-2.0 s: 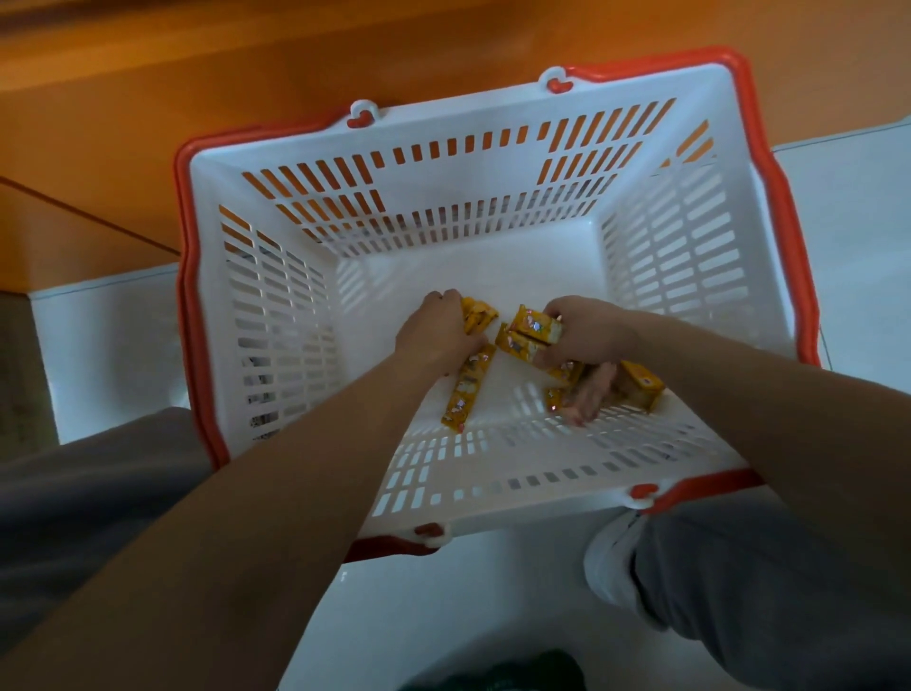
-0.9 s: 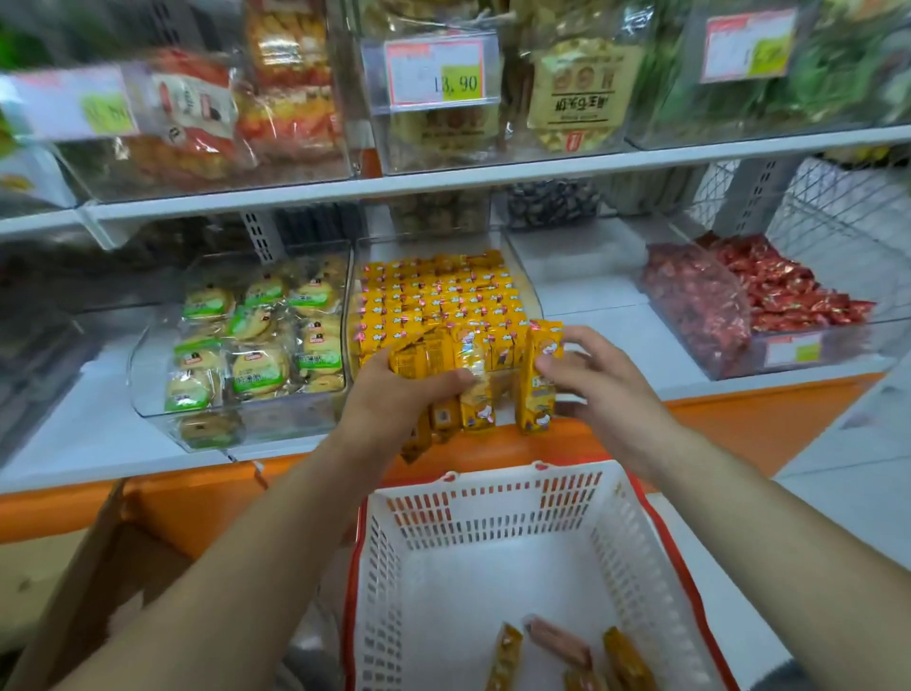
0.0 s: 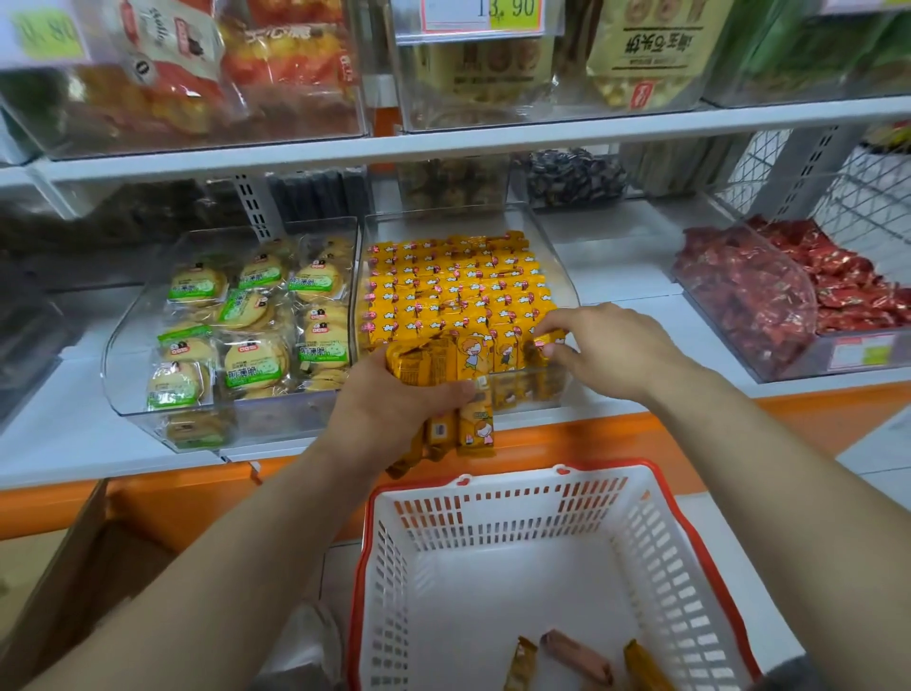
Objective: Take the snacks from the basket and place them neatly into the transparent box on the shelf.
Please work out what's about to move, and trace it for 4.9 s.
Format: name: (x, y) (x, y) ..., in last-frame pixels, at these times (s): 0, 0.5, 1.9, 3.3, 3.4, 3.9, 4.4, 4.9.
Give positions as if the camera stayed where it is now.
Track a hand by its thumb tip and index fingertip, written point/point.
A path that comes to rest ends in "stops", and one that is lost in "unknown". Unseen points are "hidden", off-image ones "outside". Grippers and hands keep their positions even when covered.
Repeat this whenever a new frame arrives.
yellow snack packet: (475, 395) (476, 397) (532, 368) hidden hidden hidden hidden hidden
yellow snack packet: (443, 398) (444, 401) (455, 394) (516, 360) (510, 360) (494, 393) (521, 342) (499, 358)
yellow snack packet: (408, 399) (411, 398) (420, 399) (431, 406) (431, 406) (411, 379) (417, 402) (433, 395)
left hand: (474, 382)/(452, 367) (477, 387)/(453, 368) (474, 377)/(459, 368) (480, 369)/(473, 363) (476, 375)/(470, 366) (465, 351)/(447, 333) (445, 381)/(443, 376) (458, 369)/(441, 356)
right hand: (544, 338)/(531, 327) (562, 343)/(542, 338) (519, 348)/(521, 338) (521, 357)/(511, 332) (517, 363)/(516, 310) (472, 374)/(489, 364) (514, 353)/(511, 316) (487, 336)/(481, 319)

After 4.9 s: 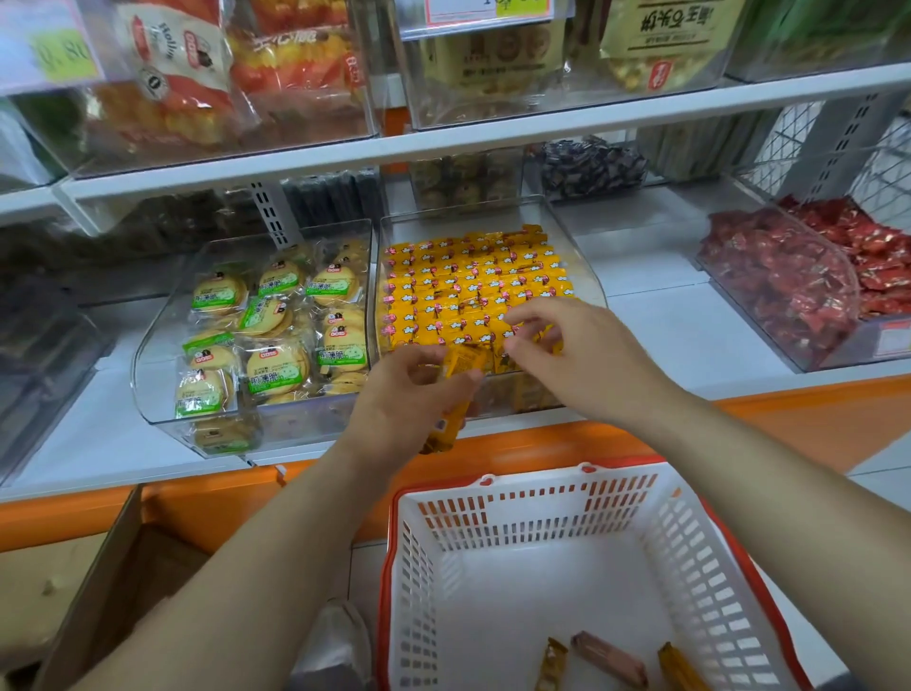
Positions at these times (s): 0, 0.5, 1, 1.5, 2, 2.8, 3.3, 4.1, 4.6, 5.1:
yellow snack packet: (453, 396) (510, 359) (509, 367) (493, 342) (501, 367) hidden hidden hidden hidden hidden
yellow snack packet: (552, 665) (552, 665) (552, 665) (552, 665) (552, 665) (552, 665) (549, 678) (537, 604) (537, 629) (539, 625)
pink snack packet: (609, 660) (609, 660) (609, 660) (609, 660) (609, 660) (609, 660) (597, 650) (543, 650) (537, 679) (545, 670)
yellow snack packet: (680, 667) (680, 667) (680, 667) (680, 667) (680, 667) (680, 667) (680, 667) (680, 667) (619, 663) (628, 675)
left hand: (476, 368)/(459, 356) (511, 380)/(508, 374) (521, 392)/(493, 364) (491, 333)/(470, 305) (459, 384)/(462, 368) (549, 559)/(538, 539) outside/(527, 658) (567, 632)/(539, 614) (564, 668)/(542, 645) (571, 654)/(549, 641)
right hand: (505, 334)/(499, 316) (542, 350)/(519, 316) (531, 331)/(524, 328) (494, 328)/(490, 271) (501, 361)/(496, 343) (616, 556)/(621, 551) (606, 677)/(607, 643) (621, 648)/(625, 627) (630, 675)/(613, 645) outside/(630, 677)

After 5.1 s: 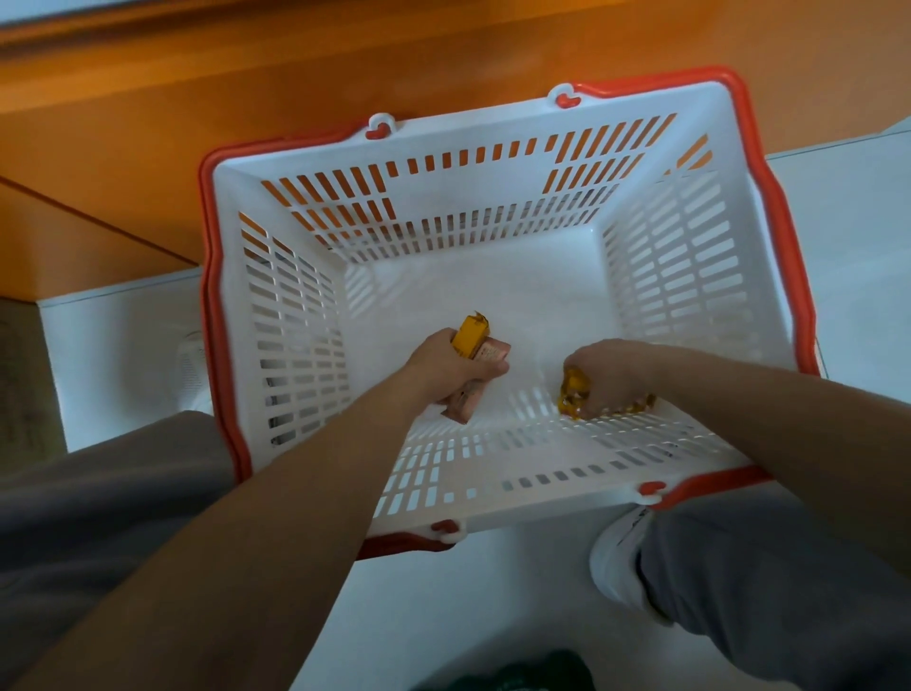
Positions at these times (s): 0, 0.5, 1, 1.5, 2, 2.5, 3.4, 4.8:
yellow snack packet: (470, 339) (463, 270) hidden hidden hidden hidden hidden hidden
pink snack packet: (475, 380) (493, 321) hidden hidden hidden hidden hidden hidden
yellow snack packet: (575, 382) (609, 301) hidden hidden hidden hidden hidden hidden
yellow snack packet: (595, 406) (542, 297) hidden hidden hidden hidden hidden hidden
left hand: (507, 363)/(481, 352) (491, 283)/(496, 269) unknown
right hand: (576, 416)/(566, 374) (537, 281)/(512, 261) unknown

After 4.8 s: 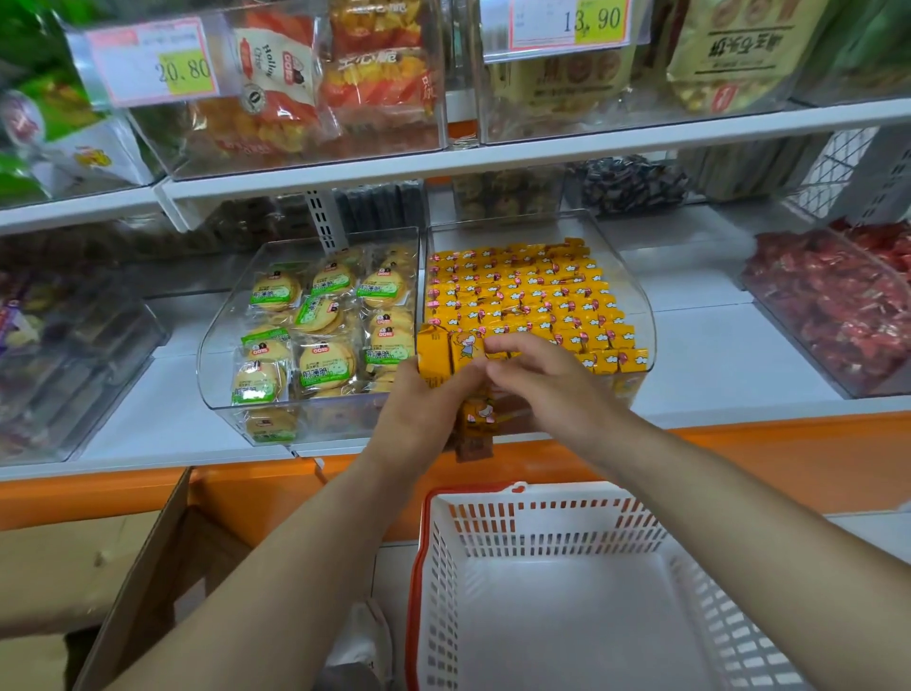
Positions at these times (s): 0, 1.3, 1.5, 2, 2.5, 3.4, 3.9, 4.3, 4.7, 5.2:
yellow snack packet: (434, 358) (439, 364) (437, 361) (422, 371) (421, 374) (462, 399) (490, 325) (457, 368) hidden hidden
pink snack packet: (473, 445) (448, 433) (435, 428) (418, 431) (408, 439) (432, 370) (412, 365) (403, 362) (416, 364) (440, 360)
yellow snack packet: (471, 376) (486, 366) (500, 343) (507, 336) (499, 366) hidden hidden hidden hidden hidden
left hand: (482, 351)/(466, 362) (446, 341)/(474, 356) (454, 349)/(472, 347) (445, 361)/(441, 345) (439, 373)/(442, 362) (474, 367)/(451, 329) (423, 373)/(394, 327) (417, 369)/(396, 343) (424, 371)/(412, 342) (434, 359)/(425, 336)
right hand: (484, 359)/(476, 337) (480, 373)/(485, 342) (488, 348)/(503, 315) (507, 335)/(509, 292) (493, 391)/(492, 357) (456, 415)/(461, 350) (493, 332)/(511, 296) (469, 372)/(451, 348) (460, 384)/(446, 321) (467, 367)/(455, 379)

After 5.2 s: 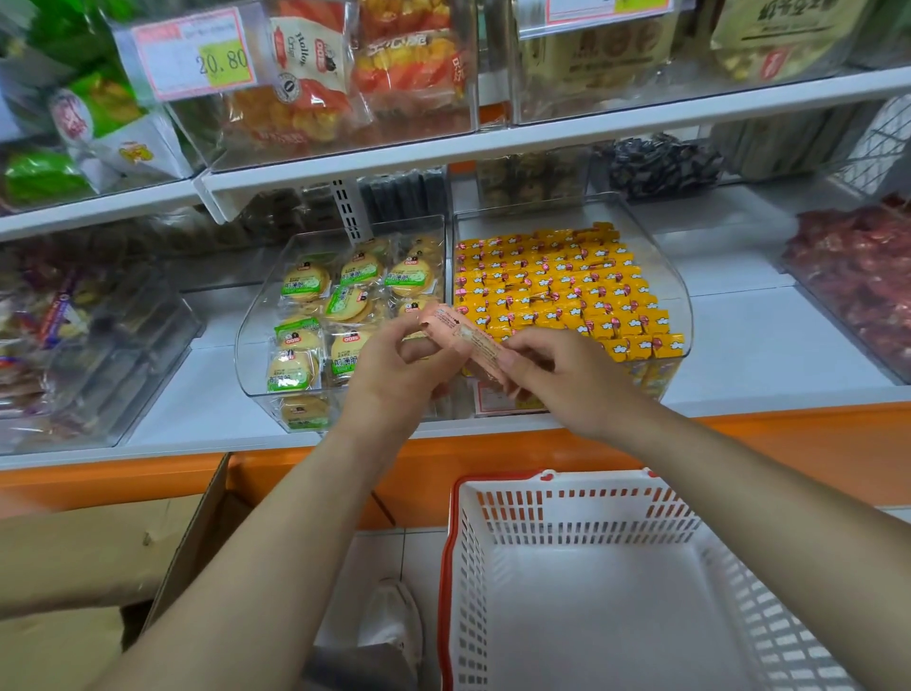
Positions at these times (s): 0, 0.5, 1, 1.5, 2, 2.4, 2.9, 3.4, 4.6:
pink snack packet: (471, 346) (474, 362) (500, 307) (496, 311) (499, 321) (478, 340) (470, 357) (479, 332) hidden
left hand: (466, 345)/(456, 322) (505, 355)/(468, 321) (476, 345)/(453, 329) (455, 337)/(430, 306) (480, 383)/(443, 371) (478, 379)/(441, 367) (472, 371)/(436, 347) (485, 359)/(491, 329) (476, 362)/(477, 347)
right hand: (498, 353)/(486, 365) (505, 310)/(488, 304) (527, 298)/(524, 278) (493, 314)/(504, 251) (499, 327)/(523, 292) (476, 354)/(476, 313) (468, 367)/(466, 352) (492, 323)/(478, 322) (466, 319)/(465, 316)

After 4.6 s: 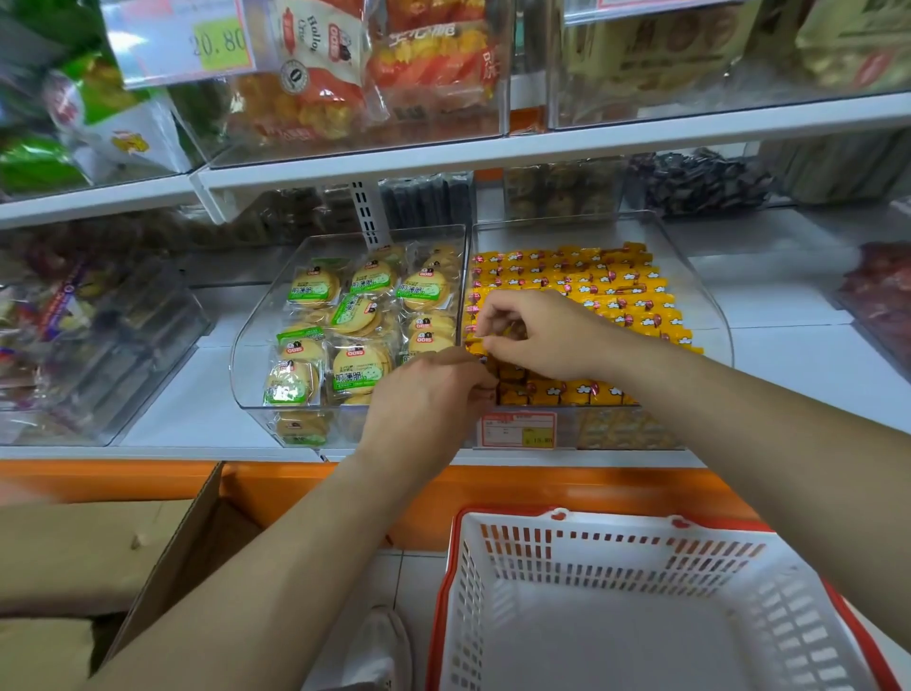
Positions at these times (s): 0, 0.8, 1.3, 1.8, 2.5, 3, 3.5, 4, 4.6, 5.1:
left hand: (488, 390)/(490, 373) (489, 383)/(495, 382) (482, 380)/(488, 374) (463, 392)/(471, 379) (545, 387)/(535, 346) (565, 356)/(558, 315) (562, 323)/(553, 291) (576, 420)/(575, 364) (567, 372)/(558, 344) (562, 283)/(540, 256)
right hand: (480, 342)/(479, 338) (473, 328)/(474, 323) (479, 335)/(477, 327) (473, 326)/(474, 320) (550, 336)/(549, 300) (569, 346)/(578, 300) (576, 323)/(584, 284) (602, 428)/(601, 353) (595, 373)/(596, 343) (573, 277)/(582, 255)

